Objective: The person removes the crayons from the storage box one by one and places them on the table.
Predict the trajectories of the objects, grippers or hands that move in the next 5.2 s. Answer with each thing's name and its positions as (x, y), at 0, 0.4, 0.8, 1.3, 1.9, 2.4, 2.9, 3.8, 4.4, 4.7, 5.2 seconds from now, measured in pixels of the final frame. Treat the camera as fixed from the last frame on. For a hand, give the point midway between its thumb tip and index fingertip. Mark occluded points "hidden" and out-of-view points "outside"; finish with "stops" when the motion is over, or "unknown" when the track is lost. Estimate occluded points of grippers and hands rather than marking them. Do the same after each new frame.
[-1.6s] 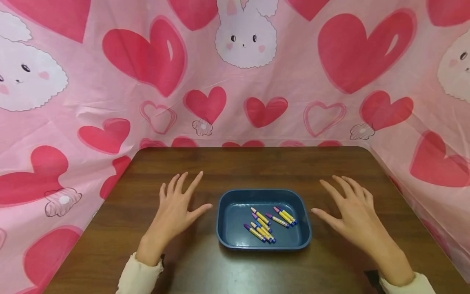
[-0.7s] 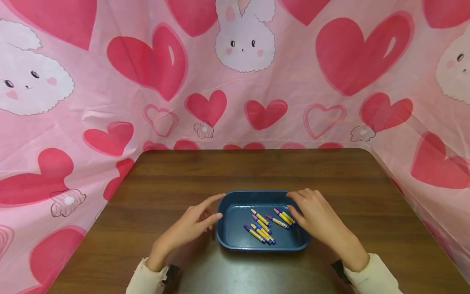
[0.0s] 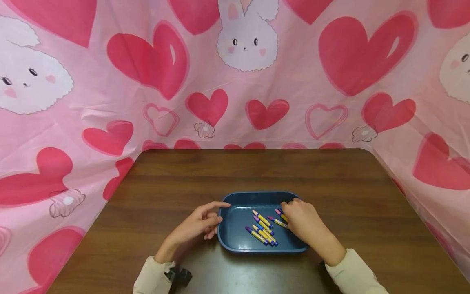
indigo crayon with yellow wrapper: hidden hidden hidden (286, 207) (301, 205) (325, 204) (336, 207) (338, 221) (339, 224) (339, 223) hidden
right hand: (287, 217) (285, 225) (286, 220) (288, 212) (303, 208) (327, 206) (339, 211) (342, 225) (341, 221) (342, 222) (329, 208)

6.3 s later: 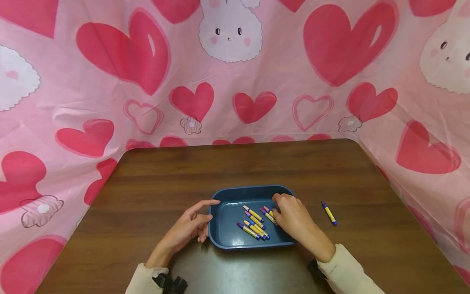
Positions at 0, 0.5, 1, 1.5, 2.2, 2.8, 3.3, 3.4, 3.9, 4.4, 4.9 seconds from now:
pink crayon with yellow wrapper: (271, 213) (270, 213) (271, 215) (270, 212) (282, 206) (316, 196) (329, 203) (330, 206) (331, 210) stops
right hand: (274, 207) (275, 217) (277, 220) (272, 219) (282, 209) (318, 198) (331, 206) (332, 208) (331, 214) stops

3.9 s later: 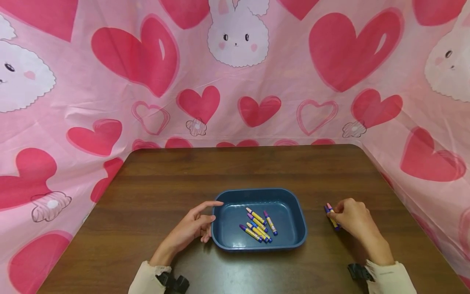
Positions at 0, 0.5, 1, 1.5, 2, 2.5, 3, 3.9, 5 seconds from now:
right hand: (334, 218) (334, 221) (333, 220) (334, 214) (326, 206) (315, 202) (281, 207) (270, 226) (274, 224)

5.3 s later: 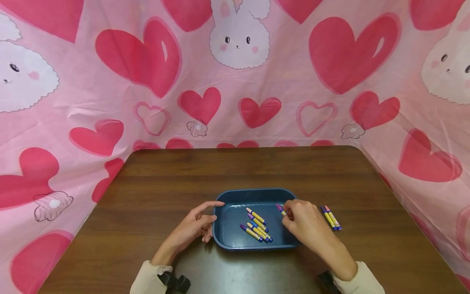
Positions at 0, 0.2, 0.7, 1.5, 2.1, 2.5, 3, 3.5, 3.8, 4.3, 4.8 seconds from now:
purple crayon with yellow wrapper: (285, 214) (293, 211) (315, 206) (336, 212) (336, 216) stops
right hand: (286, 217) (296, 213) (318, 210) (338, 213) (338, 217) (339, 217) (335, 210) (312, 201) (295, 201) (265, 207) (259, 221)

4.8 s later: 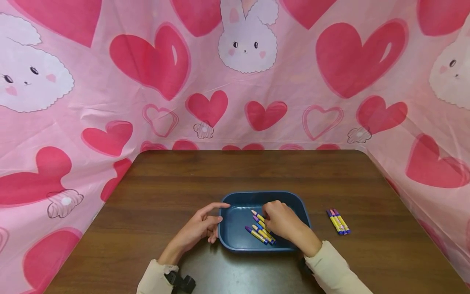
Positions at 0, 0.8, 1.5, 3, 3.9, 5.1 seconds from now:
pale pink crayon with yellow wrapper: (261, 217) (265, 214) (290, 204) (345, 217) stops
right hand: (264, 223) (267, 223) (295, 211) (351, 225) (351, 221) (292, 212)

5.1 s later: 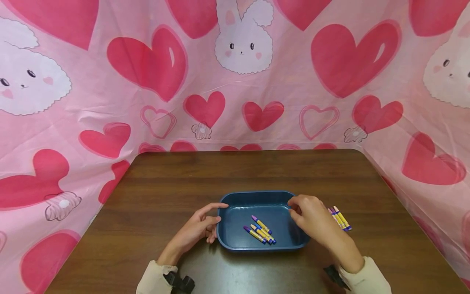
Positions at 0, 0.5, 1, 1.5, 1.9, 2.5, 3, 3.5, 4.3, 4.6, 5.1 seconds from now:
lilac crayon with yellow wrapper: (261, 224) (261, 224) (260, 223) (261, 223) (264, 219) (299, 204) (343, 204) (347, 212) (343, 218) (344, 219) hidden
right hand: (290, 211) (268, 221) (263, 229) (264, 230) (267, 226) (303, 208) (348, 210) (351, 217) (348, 221) (348, 217) (324, 208)

